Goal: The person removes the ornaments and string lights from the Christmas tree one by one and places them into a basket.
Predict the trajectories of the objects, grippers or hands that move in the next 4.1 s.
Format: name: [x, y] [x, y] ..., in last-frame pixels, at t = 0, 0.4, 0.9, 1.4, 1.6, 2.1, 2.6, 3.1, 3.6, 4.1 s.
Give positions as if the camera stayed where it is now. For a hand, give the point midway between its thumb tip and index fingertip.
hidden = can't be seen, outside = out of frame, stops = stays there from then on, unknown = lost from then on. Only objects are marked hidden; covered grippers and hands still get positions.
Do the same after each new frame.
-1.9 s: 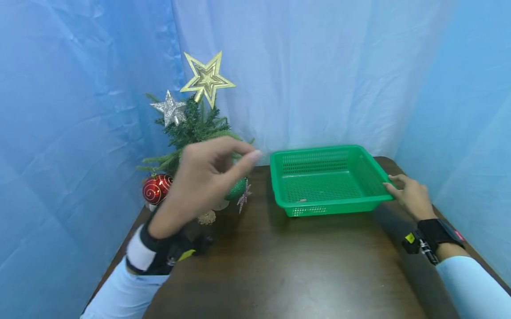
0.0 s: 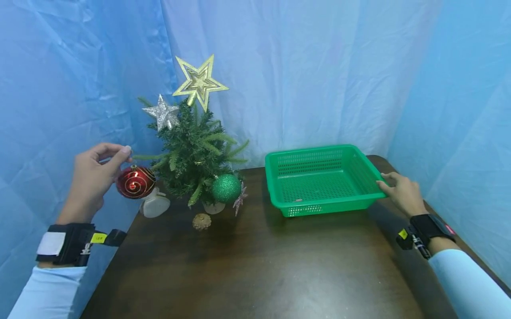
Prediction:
red bauble with gold swirls: [136, 182] [152, 182] [162, 191] [175, 191] [187, 192] [206, 189] [223, 185] [230, 185] [239, 188] [245, 187]
left hand: [132, 151] [133, 152] [142, 156] [159, 156] [168, 156] [189, 156] [209, 153] [219, 152] [228, 155] [234, 155]

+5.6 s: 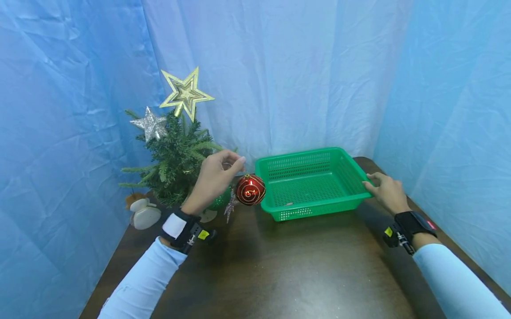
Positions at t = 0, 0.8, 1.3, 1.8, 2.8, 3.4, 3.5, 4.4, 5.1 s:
red bauble with gold swirls: [250, 190] [252, 191] [258, 192] [263, 190] [270, 191] [271, 193] [272, 192] [278, 197] [283, 199]
left hand: [242, 162] [247, 164] [252, 166] [257, 165] [264, 167] [267, 169] [267, 169] [270, 178] [277, 199]

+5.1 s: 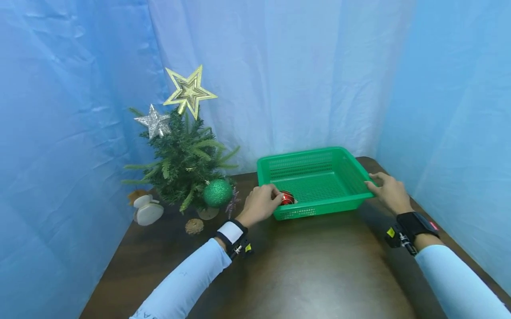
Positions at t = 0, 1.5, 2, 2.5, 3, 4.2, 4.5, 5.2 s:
red bauble with gold swirls: [285, 198] [281, 211] stops
white snowman ornament with brown hat: [146, 208] [146, 208] [134, 204] [130, 203] [128, 199] [121, 204] [116, 204] [113, 203]
left hand: [279, 197] [130, 184] [121, 179] [115, 171] [120, 169] [119, 179] [115, 177] [127, 174]
right hand: [364, 178] [363, 179] [363, 179] [363, 179] [366, 182] [373, 198] [375, 203] [381, 219]

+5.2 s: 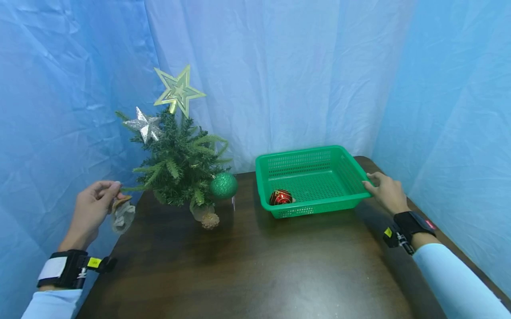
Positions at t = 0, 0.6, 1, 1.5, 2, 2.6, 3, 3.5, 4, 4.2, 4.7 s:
white snowman ornament with brown hat: [123, 214] [117, 223] [128, 212] [113, 208] [121, 217] [133, 217] [139, 214] [144, 214] [153, 216] [158, 217] [167, 218]
left hand: [120, 186] [119, 197] [116, 190] [113, 177] [119, 182] [120, 188] [119, 187] [123, 187] [133, 186] [136, 186] [147, 188]

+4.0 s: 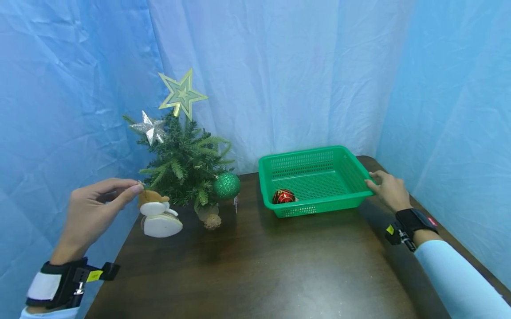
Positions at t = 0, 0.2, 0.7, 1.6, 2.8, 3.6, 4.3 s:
white snowman ornament with brown hat: [159, 215] [164, 215] [172, 217] [183, 218] [202, 215] [218, 211] [227, 207]
left hand: [139, 186] [143, 186] [153, 187] [167, 187] [190, 186] [208, 182] [216, 179]

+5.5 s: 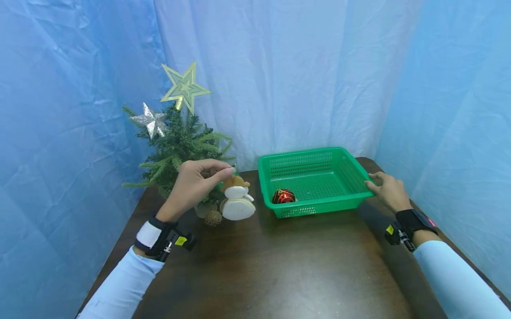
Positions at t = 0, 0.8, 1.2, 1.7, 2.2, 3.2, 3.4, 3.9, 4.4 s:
white snowman ornament with brown hat: [237, 199] [244, 196] [249, 198] [254, 198] [259, 196] [265, 193] [268, 192] [271, 188] [274, 188]
left hand: [230, 171] [240, 169] [244, 170] [249, 170] [256, 170] [263, 167] [265, 166] [268, 164] [271, 162]

